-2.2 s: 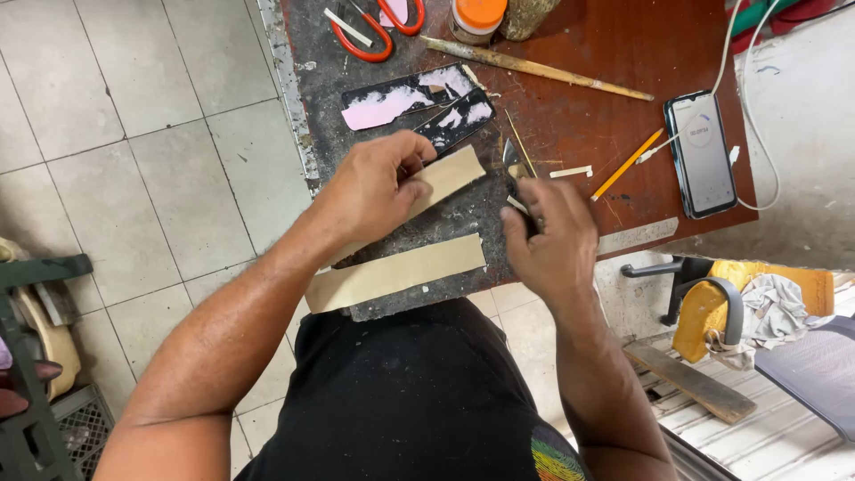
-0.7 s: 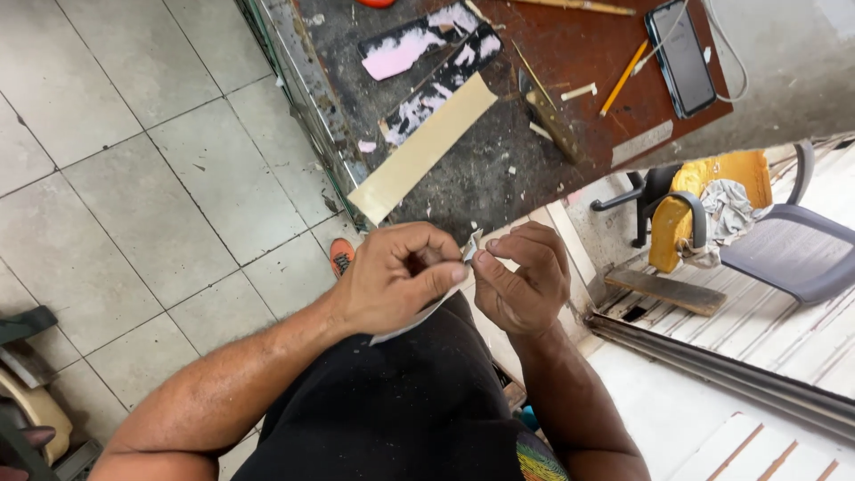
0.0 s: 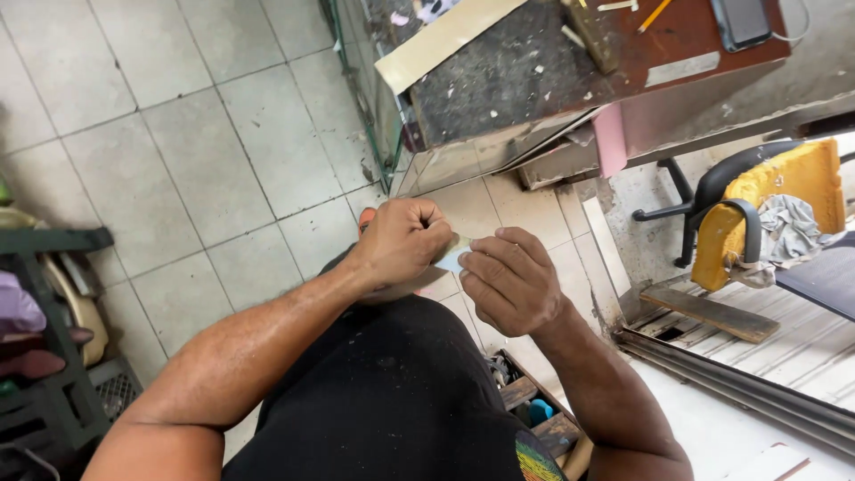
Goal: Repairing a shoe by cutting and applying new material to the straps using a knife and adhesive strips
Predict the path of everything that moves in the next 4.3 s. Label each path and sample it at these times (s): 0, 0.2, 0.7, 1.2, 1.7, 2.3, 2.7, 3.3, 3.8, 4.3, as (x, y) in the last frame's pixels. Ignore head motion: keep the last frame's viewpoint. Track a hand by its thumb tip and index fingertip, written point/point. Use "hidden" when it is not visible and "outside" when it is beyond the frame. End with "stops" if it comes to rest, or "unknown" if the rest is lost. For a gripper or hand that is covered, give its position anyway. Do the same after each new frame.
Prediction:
beige leather strip: (421, 278) (412, 282) (364, 206) (336, 194) (449, 134) (480, 78) (479, 76) (472, 81) (449, 85) (446, 87)
wooden-handled knife: (586, 32) (586, 32) (586, 32) (586, 32) (586, 32) (586, 32) (586, 32) (586, 32) outside (586, 121)
left hand: (446, 231)/(441, 248) (430, 238)/(428, 253) (361, 168)/(371, 151) (353, 170)/(377, 140) (387, 132)/(394, 121) (475, 115)/(476, 6) (460, 120)/(469, 105) (478, 141)/(469, 92) (483, 128)/(475, 90) (474, 147)/(482, 80)
right hand: (470, 274)/(465, 281) (456, 272)/(453, 280) (382, 248)/(392, 270) (420, 149)/(436, 140) (464, 120)/(491, 121) (502, 99)/(514, 97) (505, 84)/(523, 80) (500, 81)/(521, 78) (619, 5)/outside (557, 104)/(555, 92)

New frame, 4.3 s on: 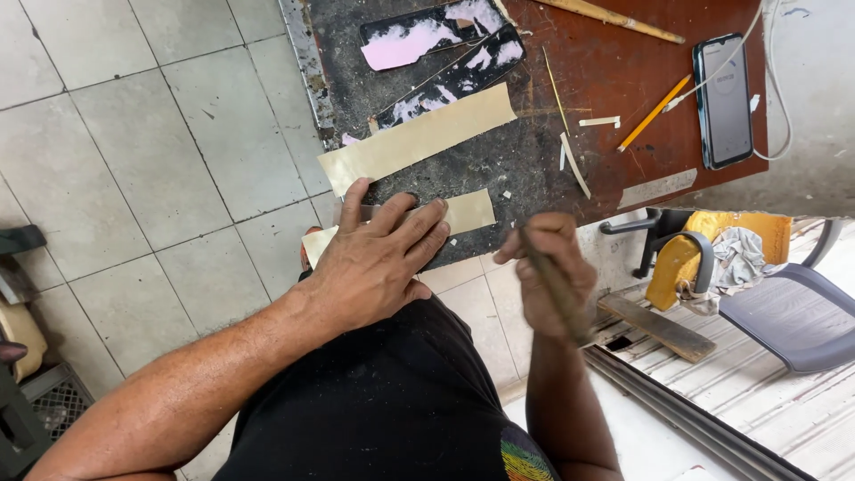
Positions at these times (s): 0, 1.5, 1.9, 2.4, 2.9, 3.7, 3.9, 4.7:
wooden-handled knife: (550, 281) (497, 265) (495, 264) (496, 259) (492, 267) (493, 275) (494, 278) (482, 276)
left hand: (432, 295)/(445, 223) (406, 286)/(439, 226) (405, 284)/(439, 226) (409, 281)/(439, 231) (408, 281)/(440, 231) (411, 275)/(443, 229) (402, 284)/(430, 236) (394, 280)/(428, 237)
right hand: (521, 263)/(521, 249) (463, 235)/(467, 233) (461, 231)/(465, 231) (458, 228)/(463, 227) (457, 231)/(462, 232) (464, 243)/(466, 243) (463, 247)/(465, 249) (445, 240)/(450, 236)

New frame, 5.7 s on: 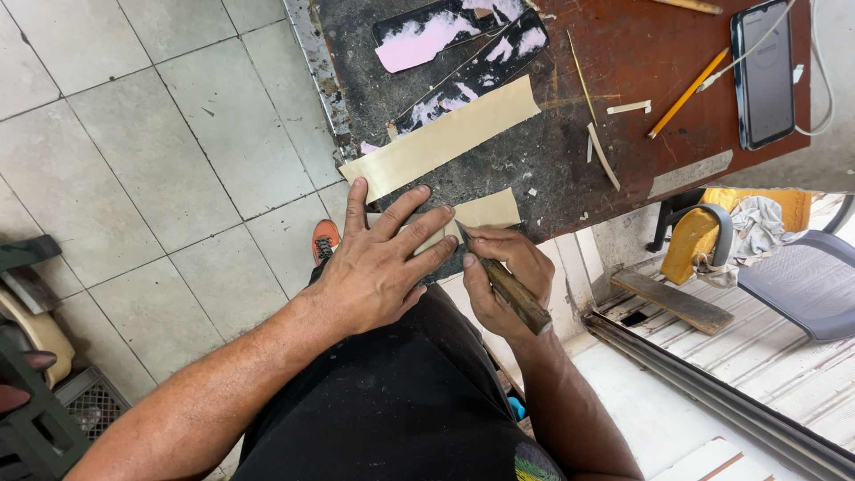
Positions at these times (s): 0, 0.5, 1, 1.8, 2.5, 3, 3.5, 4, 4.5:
beige leather strip: (427, 231) (426, 229) (428, 229) (442, 232) (483, 266) (464, 238) (415, 259) (410, 220) (440, 248)
wooden-handled knife: (509, 285) (499, 276) (502, 286) (588, 265) (538, 193) (553, 182) (504, 194) (576, 289) (548, 284)
left hand: (416, 288)/(453, 243) (418, 287)/(449, 243) (415, 279)/(451, 240) (447, 257)/(455, 233) (484, 294)/(522, 251) (467, 261)/(473, 247) (423, 265)/(432, 260) (410, 231)/(413, 216) (442, 253)/(451, 233)
right hand: (469, 249)/(473, 246) (462, 239)/(466, 243) (466, 248)/(472, 253) (542, 251)/(546, 247) (499, 248)/(488, 183) (493, 235)/(501, 181) (450, 237)/(468, 200) (552, 289)/(553, 269) (500, 283)/(532, 263)

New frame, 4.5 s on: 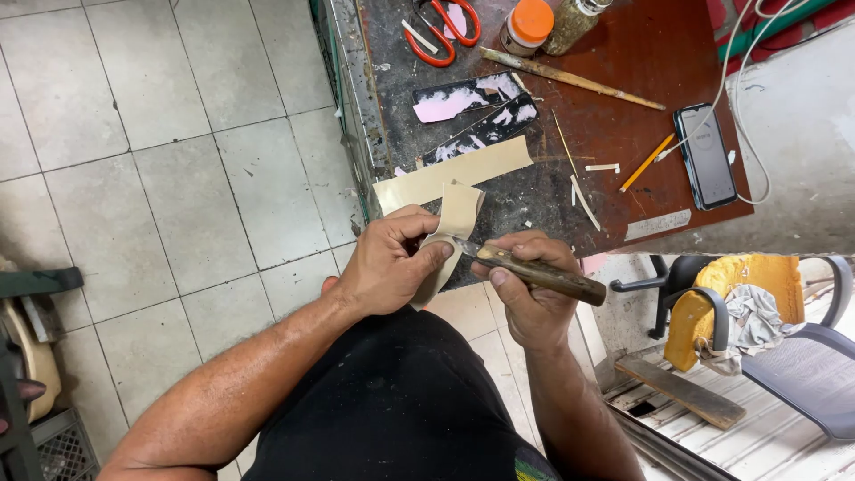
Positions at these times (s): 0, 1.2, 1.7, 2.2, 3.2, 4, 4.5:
beige leather strip: (449, 240) (267, 232) (306, 181) (341, 76) (345, 13) (374, 44) (372, 43)
wooden-handled knife: (534, 271) (527, 158) (521, 185) stops
small thin cream strip: (419, 36) (419, 36) (419, 36) (419, 36) outside (396, 52) (380, 26)
left hand: (450, 244)/(458, 229) (274, 255)/(264, 207) (312, 192)/(299, 150) (342, 90)/(341, 48) (352, 22)/(365, 4) (362, 54)/(383, 29) (365, 68)/(389, 38)
right hand: (495, 269)/(522, 254) (514, 178)/(540, 159) (544, 201)/(569, 182) (479, 196)/(475, 200) (383, 8)/outside (393, 45)/(382, 36) (376, 19)/(371, 32)

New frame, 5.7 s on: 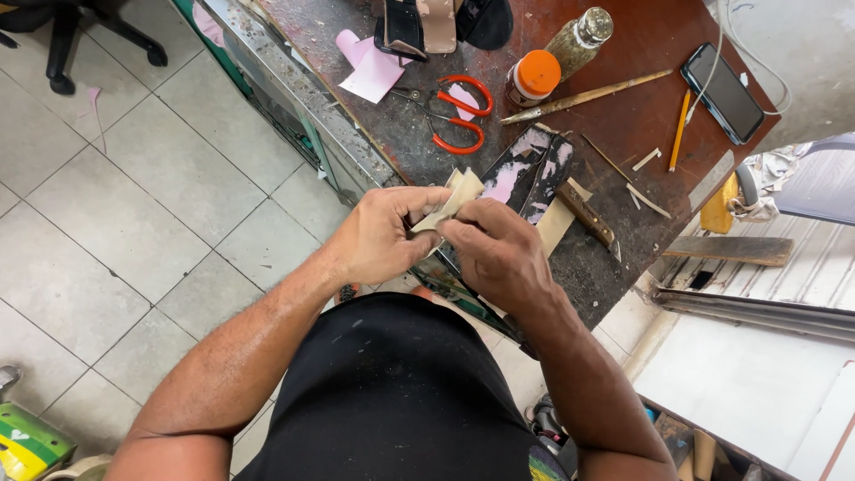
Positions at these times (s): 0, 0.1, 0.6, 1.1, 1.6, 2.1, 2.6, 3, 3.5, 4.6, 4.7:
beige leather strip: (444, 211) (444, 213) (443, 227) (434, 251) (433, 252) (443, 246) (423, 246) (438, 245) (438, 250) (435, 268) (435, 270)
small thin cream strip: (440, 227) (445, 231) (446, 231) (445, 253) (446, 254) (449, 255) (462, 246) (455, 247) (454, 253) (448, 263) (448, 267)
left hand: (445, 234)/(462, 198) (442, 236)/(459, 198) (432, 243)/(453, 215) (426, 261)/(449, 223) (425, 260)/(440, 232) (446, 258)/(446, 251) (407, 220)/(411, 228) (430, 263)/(452, 228) (436, 262)/(452, 239) (433, 276)/(449, 264) (435, 278)/(449, 267)
right hand: (448, 225)/(443, 231) (448, 230)/(445, 231) (471, 228)/(479, 198) (451, 249)/(453, 245) (459, 252)/(461, 238) (460, 254)/(472, 239) (474, 249)/(497, 248) (472, 248)/(486, 233) (470, 249)/(480, 235) (463, 262)/(474, 250) (460, 266)/(470, 253)

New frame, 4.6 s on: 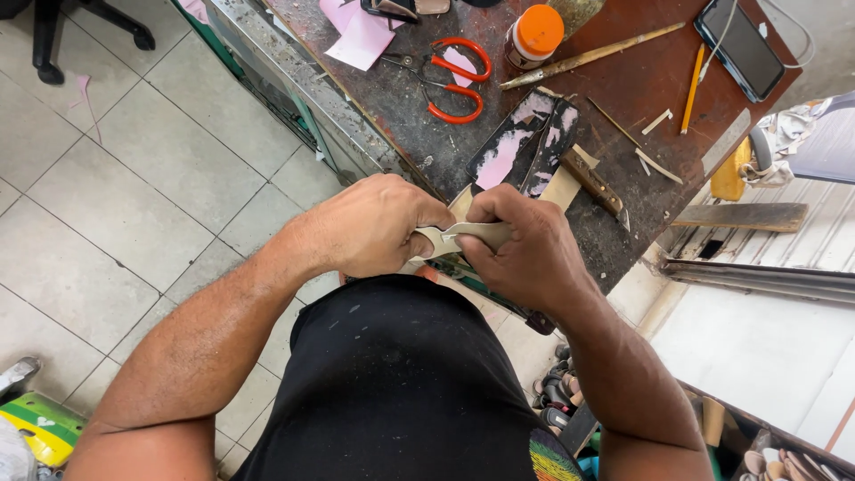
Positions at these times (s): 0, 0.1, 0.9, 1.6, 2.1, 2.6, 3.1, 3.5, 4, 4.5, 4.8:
beige leather strip: (436, 242) (435, 244) (433, 236) (418, 242) (440, 216) (421, 236) (415, 222) (403, 220) (392, 210) (313, 182) (261, 127)
small thin cream strip: (449, 237) (448, 240) (458, 218) (449, 211) (457, 213) (447, 197) (449, 191) (437, 195) (412, 199) (322, 158) (262, 99)
left hand: (434, 250)/(449, 237) (435, 253)/(450, 241) (446, 237)/(459, 212) (442, 211)/(445, 200) (449, 209)/(451, 191) (436, 200)/(441, 185) (434, 199)/(428, 177) (423, 208)/(433, 172) (403, 213)/(415, 178) (325, 172)/(303, 148) (258, 110)/(235, 94)
right hand: (465, 235)/(475, 221) (461, 239)/(471, 225) (478, 218)/(496, 211) (437, 220)/(459, 222) (444, 215)/(466, 218) (476, 206)/(491, 180) (469, 185)/(505, 140) (452, 198)/(467, 148) (419, 202)/(428, 161) (453, 186)/(458, 151) (415, 66)/(425, 41)

